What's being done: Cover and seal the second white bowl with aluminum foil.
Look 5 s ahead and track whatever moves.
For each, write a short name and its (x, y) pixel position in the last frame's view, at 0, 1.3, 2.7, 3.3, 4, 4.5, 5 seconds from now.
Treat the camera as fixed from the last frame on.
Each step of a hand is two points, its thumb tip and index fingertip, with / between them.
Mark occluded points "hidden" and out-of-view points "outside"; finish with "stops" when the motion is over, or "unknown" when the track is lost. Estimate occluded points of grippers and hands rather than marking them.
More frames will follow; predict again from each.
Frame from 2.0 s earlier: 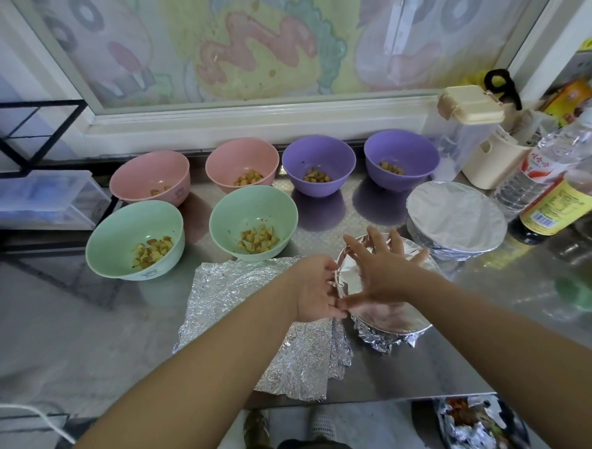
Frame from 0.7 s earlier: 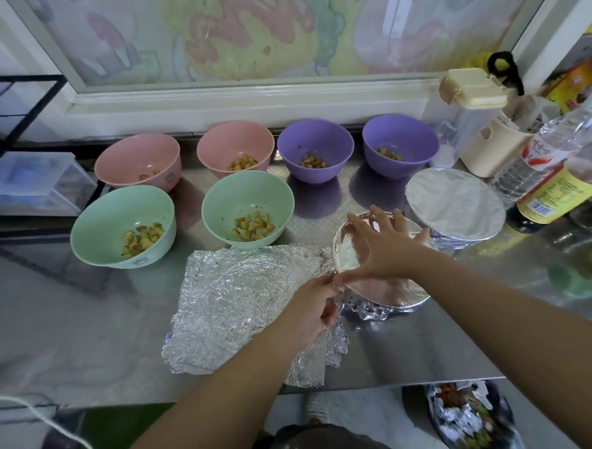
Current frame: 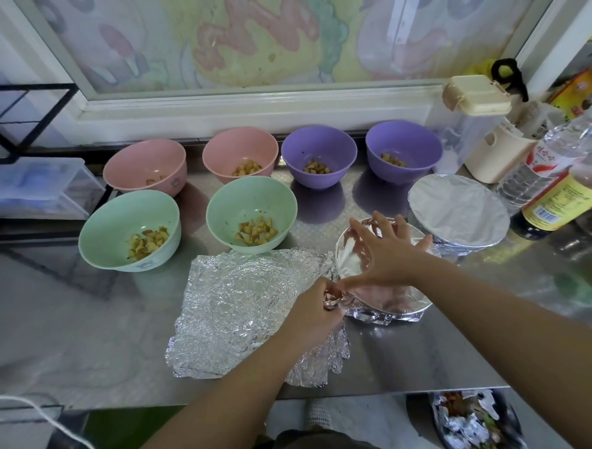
left hand: (343, 308)/(340, 294) (331, 244)/(356, 260) (347, 218)/(354, 225) (345, 295)/(349, 292) (349, 292)/(355, 293) (342, 295)/(358, 278) (342, 283)/(364, 269)
right hand: (335, 291)/(352, 220) (336, 290)/(353, 220) (337, 268)/(370, 206) (341, 280)/(355, 213) stops

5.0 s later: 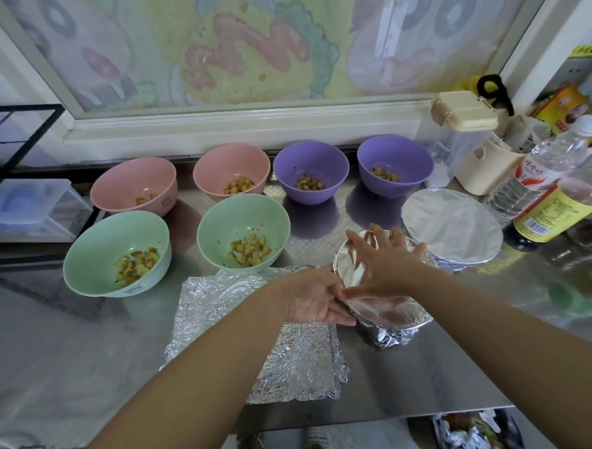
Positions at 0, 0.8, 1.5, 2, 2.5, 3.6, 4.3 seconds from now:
foil-covered white bowl: (383, 286) (384, 288) (388, 295) stops
left hand: (338, 303)/(359, 287) (343, 270)/(357, 274) (329, 273)/(334, 266) (351, 340)/(343, 296) (340, 341)/(332, 303) (325, 302)/(334, 300) (332, 291)/(334, 303)
right hand: (336, 301)/(349, 231) (331, 296)/(350, 231) (336, 320)/(340, 242) stops

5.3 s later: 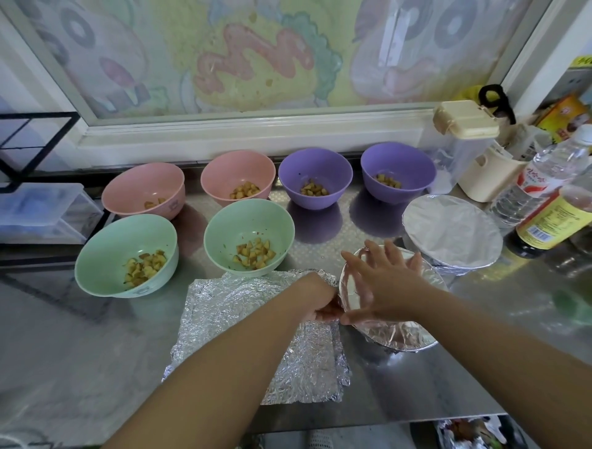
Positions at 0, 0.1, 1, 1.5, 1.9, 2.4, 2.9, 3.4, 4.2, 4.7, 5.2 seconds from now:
foil-covered white bowl: (391, 302) (391, 302) (393, 303) (395, 302) (396, 302) (393, 301) (391, 303) (378, 298) (384, 297) stops
left hand: (332, 299)/(340, 306) (332, 300)/(340, 304) (351, 270)/(374, 282) (367, 275)/(366, 280) (336, 256)/(366, 267) (353, 268)/(353, 255) (344, 269)/(360, 264) (328, 238)/(332, 237) (347, 264)/(359, 272) (312, 275)/(315, 273) (337, 286)/(369, 284)
right hand: (339, 325)/(344, 250) (339, 325)/(344, 250) (341, 323)/(343, 249) (339, 322)/(345, 250) (341, 319)/(344, 249) (396, 278)/(404, 255) (438, 279)/(427, 264) (427, 276)/(423, 260) (398, 260)/(398, 268) (348, 290)/(366, 231) (336, 306)/(345, 242)

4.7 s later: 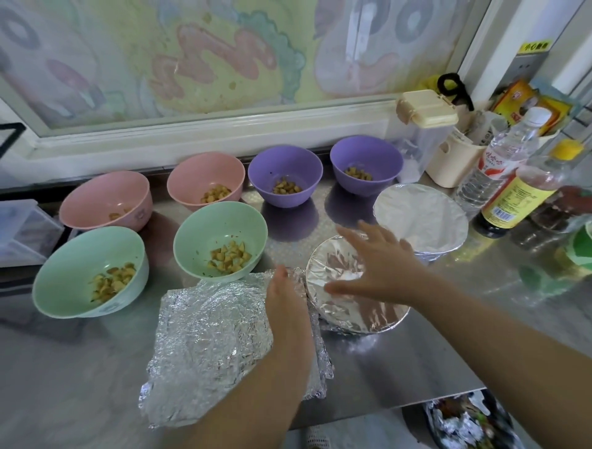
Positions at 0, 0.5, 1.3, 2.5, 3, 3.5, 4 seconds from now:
foil-covered white bowl: (357, 286) (355, 288) (357, 286) (357, 283) (352, 275) (339, 257) (326, 242)
left hand: (288, 274)/(291, 272) (312, 283)/(345, 278) (312, 255)/(351, 278) (318, 277)/(327, 268) (319, 269)/(327, 260) (298, 296)/(288, 270) (295, 327)/(287, 290)
right hand: (323, 286)/(339, 226) (313, 303)/(320, 238) (312, 306)/(321, 240) (347, 340)/(354, 261) (336, 330)/(347, 261) (363, 286)/(369, 274) (361, 254)/(356, 252)

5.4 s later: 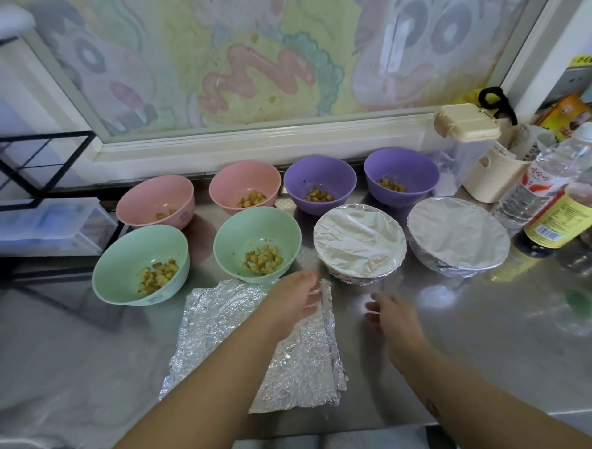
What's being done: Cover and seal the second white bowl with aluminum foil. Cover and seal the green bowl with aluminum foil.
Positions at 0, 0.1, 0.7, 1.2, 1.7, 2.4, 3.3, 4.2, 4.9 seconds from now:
crinkled aluminum foil sheet: (257, 346) (257, 346) (257, 346) (257, 346) (262, 361) (258, 359) (245, 243) (256, 249) (248, 261)
left hand: (316, 275)/(323, 279) (298, 291)/(301, 285) (269, 376)/(266, 320) (264, 387)/(264, 331) (265, 388)/(265, 331) (264, 384)/(254, 327) (198, 254)/(192, 253) (219, 260)/(203, 245) (256, 256)/(253, 234)
right hand: (376, 297)/(370, 304) (344, 306)/(340, 314) (309, 333)/(325, 320) (305, 326)/(315, 285) (313, 306)/(313, 291) (304, 336)/(308, 323) (297, 195)/(302, 186) (272, 238)/(272, 223) (259, 254)/(257, 234)

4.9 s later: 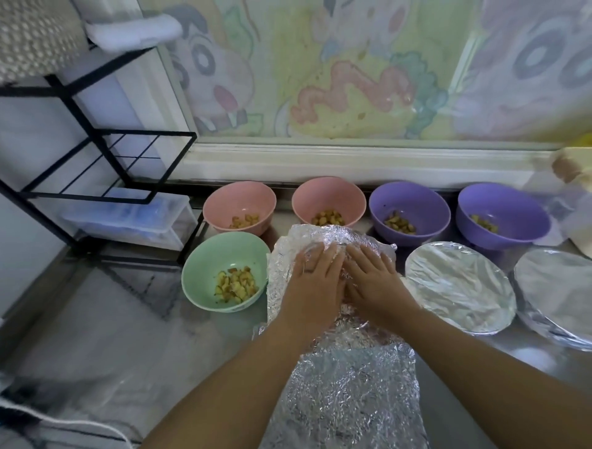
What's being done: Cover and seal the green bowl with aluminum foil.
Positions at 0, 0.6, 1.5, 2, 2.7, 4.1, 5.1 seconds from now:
crinkled aluminum foil sheet: (335, 287) (335, 293) (334, 304) (338, 298) (338, 298) (338, 298) (342, 303)
left hand: (342, 282)/(337, 257) (338, 284)/(314, 252) (318, 266)/(315, 247) (337, 282)/(326, 254) (344, 350)/(330, 273) (310, 292)/(297, 262) (290, 284)/(288, 268)
right hand: (348, 281)/(339, 256) (343, 281)/(347, 250) (327, 263)/(328, 247) (338, 264)/(346, 242) (340, 349)/(343, 260) (324, 253)/(321, 242) (294, 265)/(293, 272)

